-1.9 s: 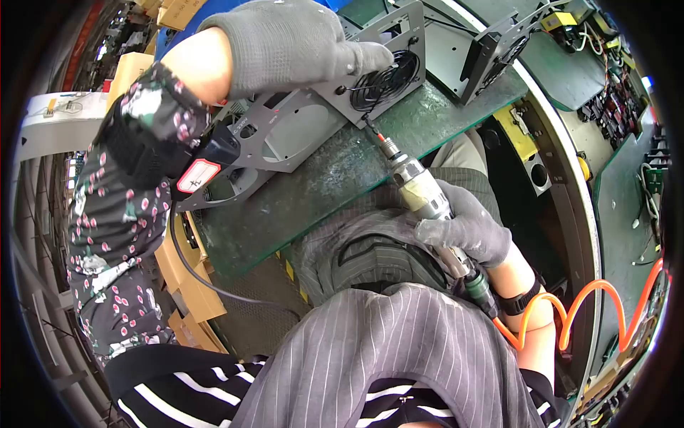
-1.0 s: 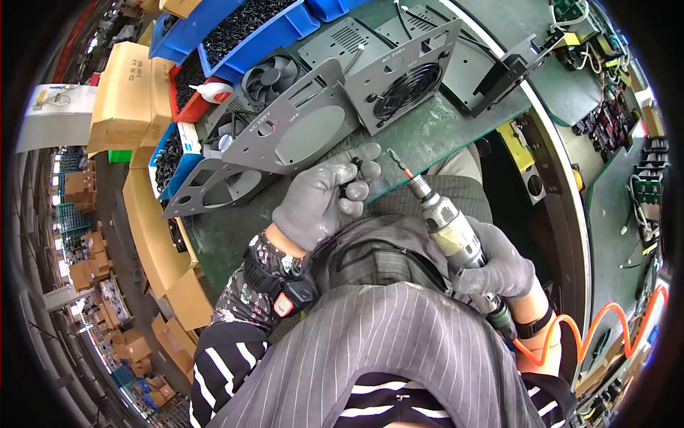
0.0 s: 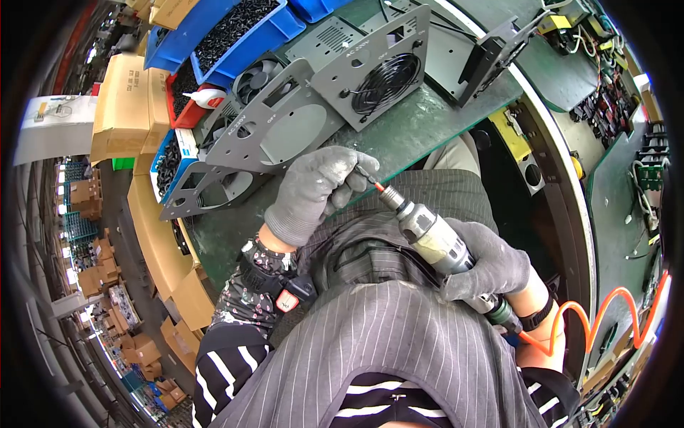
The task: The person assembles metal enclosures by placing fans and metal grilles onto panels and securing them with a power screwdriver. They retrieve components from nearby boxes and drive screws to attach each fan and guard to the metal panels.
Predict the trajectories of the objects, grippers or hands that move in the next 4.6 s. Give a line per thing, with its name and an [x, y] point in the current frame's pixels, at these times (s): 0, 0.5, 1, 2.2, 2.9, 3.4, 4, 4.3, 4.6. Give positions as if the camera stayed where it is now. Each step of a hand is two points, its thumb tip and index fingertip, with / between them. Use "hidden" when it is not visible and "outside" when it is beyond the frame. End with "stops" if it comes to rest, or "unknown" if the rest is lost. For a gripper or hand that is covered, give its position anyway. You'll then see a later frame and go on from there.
power screwdriver: [439, 244] [490, 181] [485, 162] [511, 150] [506, 139] [502, 212] [482, 223] [467, 224] [450, 214]
gray metal panel with fan and grille: [376, 73] [376, 73] [381, 70] [378, 71] [387, 71] [403, 90] [442, 73] [433, 67] [433, 67]
left hand: [348, 151]/[369, 162] [397, 136]/[390, 90] [387, 65]/[355, 58] [386, 66]/[352, 58] [377, 64]/[342, 61] [415, 87]/[340, 76] [477, 52]/[416, 42] [460, 183]/[455, 211] [352, 169]/[375, 149]
right hand: [444, 297]/[425, 251] [487, 219]/[478, 191] [492, 187]/[461, 165] [540, 178]/[480, 158] [541, 162]/[478, 148] [508, 238]/[488, 218] [480, 252]/[465, 224] [457, 251]/[446, 220] [438, 253]/[453, 212]

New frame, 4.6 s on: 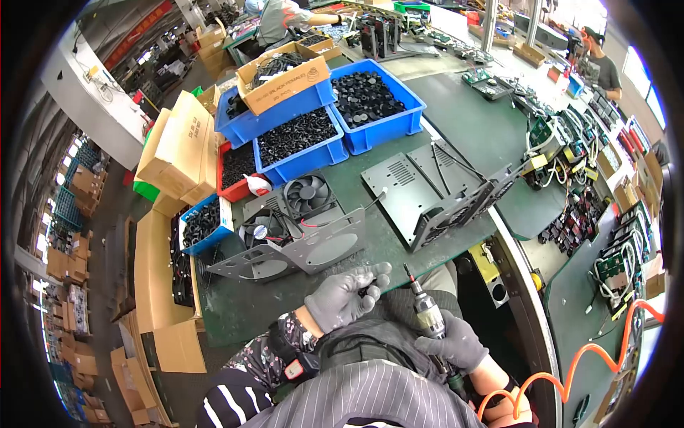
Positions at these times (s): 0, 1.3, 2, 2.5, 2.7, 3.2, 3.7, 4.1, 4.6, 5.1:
power screwdriver: [430, 318] [396, 331] [436, 328] [428, 322] [430, 322] [413, 328] [417, 334] [432, 348] [432, 338] [447, 294]
gray L-shaped metal panel: [326, 242] [326, 242] [357, 237] [368, 230] [355, 232] stops
round black wire fan grille: hidden hidden hidden [202, 273] [202, 273] [207, 264] [247, 344] [353, 298] [369, 286] [378, 248]
left hand: [367, 279]/[385, 268] [346, 284]/[361, 294] [361, 233]/[334, 237] [341, 257]/[322, 230] [193, 235]/[180, 223] [211, 274]/[202, 259] [218, 329]/[220, 324] [346, 292]/[335, 296] [372, 289]/[353, 294] [371, 272]/[364, 265]
right hand: [418, 343]/[431, 318] [391, 366]/[384, 331] [435, 357]/[426, 332] [431, 353]/[422, 324] [434, 350]/[425, 318] [413, 356]/[409, 328] [414, 360]/[409, 335] [438, 386]/[418, 348] [437, 378]/[418, 341] [453, 325]/[435, 297]

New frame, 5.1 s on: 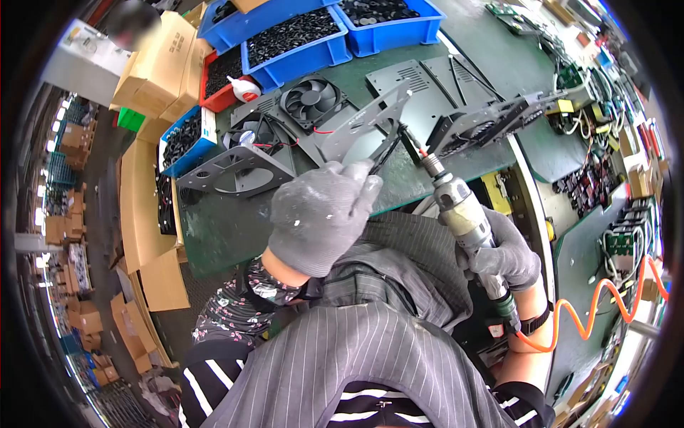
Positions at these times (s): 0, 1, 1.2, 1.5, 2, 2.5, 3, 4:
power screwdriver: [467, 220] [454, 214] [457, 242] [443, 229] [442, 228] stops
gray L-shaped metal panel: [358, 131] [380, 123] [384, 157] [346, 155] stops
black cooling fan: [311, 100] [311, 100] [311, 100] [311, 100] [311, 100] [306, 104] [331, 151] [334, 148]
round black wire fan grille: [383, 155] [387, 136] [393, 163] [370, 161] stops
left hand: [374, 181]/[365, 172] [365, 145]/[341, 137] [371, 179]/[353, 163] [289, 163]/[288, 156] [265, 94]/[264, 86] [310, 78]/[302, 73] [330, 114]/[309, 123] [330, 134]/[321, 149]
right hand: [475, 262]/[449, 223] [462, 256]/[439, 216] [464, 286]/[439, 237] [452, 273]/[427, 226] [441, 274]/[429, 229] [443, 278]/[429, 234] [437, 281]/[429, 240] [434, 264]/[437, 237]

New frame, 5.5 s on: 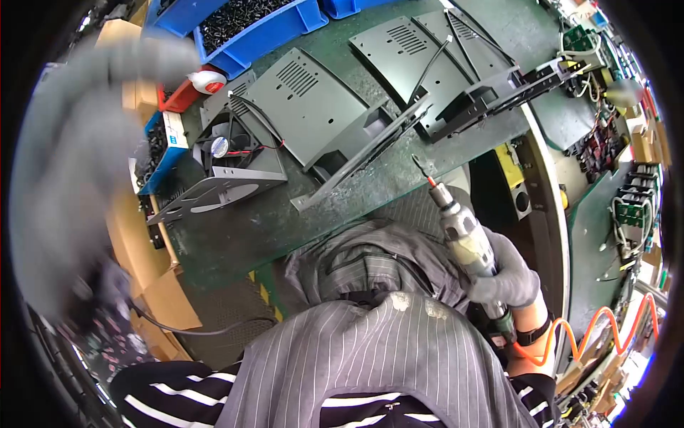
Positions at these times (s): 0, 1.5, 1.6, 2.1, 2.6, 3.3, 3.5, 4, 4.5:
power screwdriver: [470, 245] [428, 247] [427, 249] [411, 272] [396, 292] [396, 294] [399, 294] [436, 289] [430, 285]
round black wire fan grille: [376, 150] [376, 150] [376, 150] [376, 150] [376, 150] [376, 150] [376, 150] [370, 154] [355, 148]
left hand: [157, 49]/[189, 57] [296, 213]/[304, 182] [281, 213]/[292, 184] [292, 207]/[305, 190] [287, 205]/[314, 207] [307, 214]/[324, 204] [316, 219]/[332, 214] [364, 210]/[320, 163] [356, 183]/[339, 164]
right hand: [474, 296]/[449, 242] [427, 290]/[419, 253] [424, 288]/[418, 255] [414, 323]/[399, 272] [408, 343]/[385, 297] [404, 340]/[385, 300] [410, 346]/[386, 299] [452, 358]/[419, 289] [437, 345]/[411, 285]

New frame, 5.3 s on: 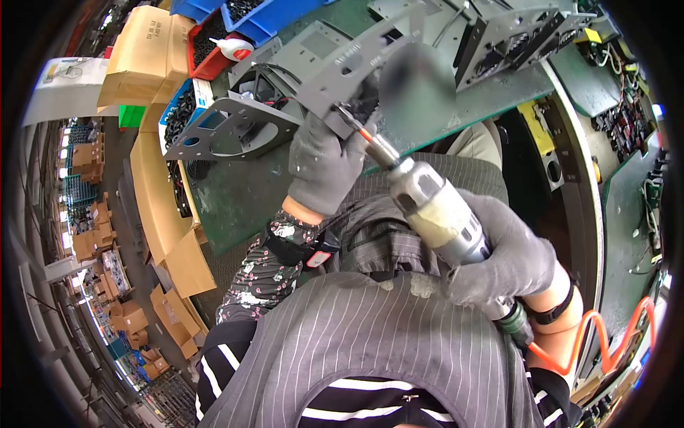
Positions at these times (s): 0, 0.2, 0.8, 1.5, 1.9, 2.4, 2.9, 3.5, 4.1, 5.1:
power screwdriver: [444, 219] [463, 246] [468, 233] [419, 225] [424, 226] [464, 226] [453, 213] [449, 213] [426, 226] [493, 174]
gray L-shaped metal panel: [355, 70] [391, 88] [398, 79] [398, 79] [398, 79] [398, 79] [390, 77] [380, 70] [385, 72] [373, 78]
round black wire fan grille: [369, 91] [381, 90] [414, 90] [414, 90] [414, 90] [414, 90] [408, 88] [398, 84] [400, 85] [393, 87]
left hand: [370, 130]/[354, 110] [390, 134]/[366, 103] [327, 142]/[346, 127] [320, 141]/[335, 114] [332, 138]/[345, 117] [335, 120]/[347, 123] [354, 117]/[350, 119] [327, 110]/[338, 90] [330, 141]/[351, 154] [395, 105]/[376, 72]
right hand: [449, 297]/[424, 236] [469, 319]/[437, 239] [468, 291]/[448, 230] [420, 281]/[409, 234] [421, 284]/[413, 239] [460, 278]/[454, 230] [456, 247]/[434, 216] [447, 251]/[434, 216] [428, 284]/[414, 231] [495, 209]/[477, 175]

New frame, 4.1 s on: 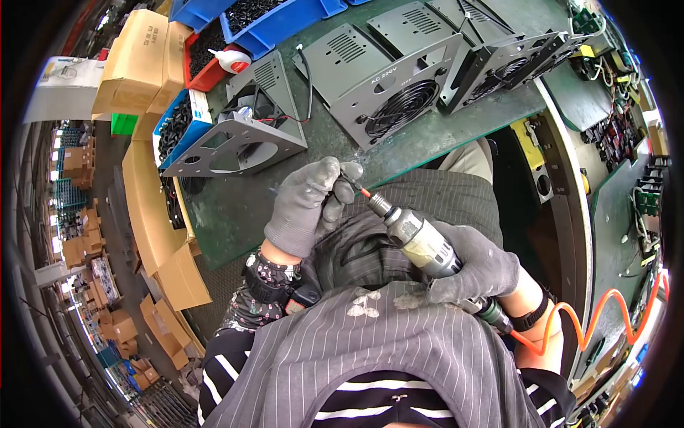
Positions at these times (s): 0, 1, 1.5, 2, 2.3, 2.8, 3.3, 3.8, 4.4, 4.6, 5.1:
power screwdriver: [424, 245] [487, 193] [494, 187] [477, 208] [475, 212] [407, 242] [371, 238] [372, 245] [404, 225] [417, 222] [420, 227]
gray L-shaped metal panel: [387, 94] [374, 98] [367, 103] [390, 95] stops
gray L-shaped metal panel: [237, 144] [237, 144] [237, 144] [237, 144] [237, 144] [237, 144] [237, 144] [237, 144] [237, 144] [286, 132] [300, 123]
black cooling fan with label: [245, 112] [245, 112] [245, 112] [245, 112] [245, 112] [245, 112] [245, 112] [245, 112] [245, 112] [257, 115] [272, 112]
round black wire fan grille: [402, 108] [394, 108] [386, 113] [413, 106] [413, 110] [413, 110] hidden hidden hidden hidden hidden
left hand: [333, 163]/[351, 174] [397, 128]/[378, 93] [381, 134]/[365, 105] [402, 126]/[379, 80] [315, 175]/[334, 154] [298, 175]/[312, 158] [266, 167]/[296, 170] [278, 164]/[301, 172] [240, 185]/[230, 181] [284, 171]/[278, 162] [200, 193]/[169, 163]
right hand: [428, 300]/[412, 249] [489, 228]/[472, 194] [494, 223]/[475, 191] [468, 240]/[467, 203] [467, 250]/[464, 215] [407, 304]/[398, 244] [370, 298]/[368, 245] [377, 301]/[363, 249] [412, 276]/[393, 228] [427, 274]/[410, 227] [433, 277]/[415, 224]

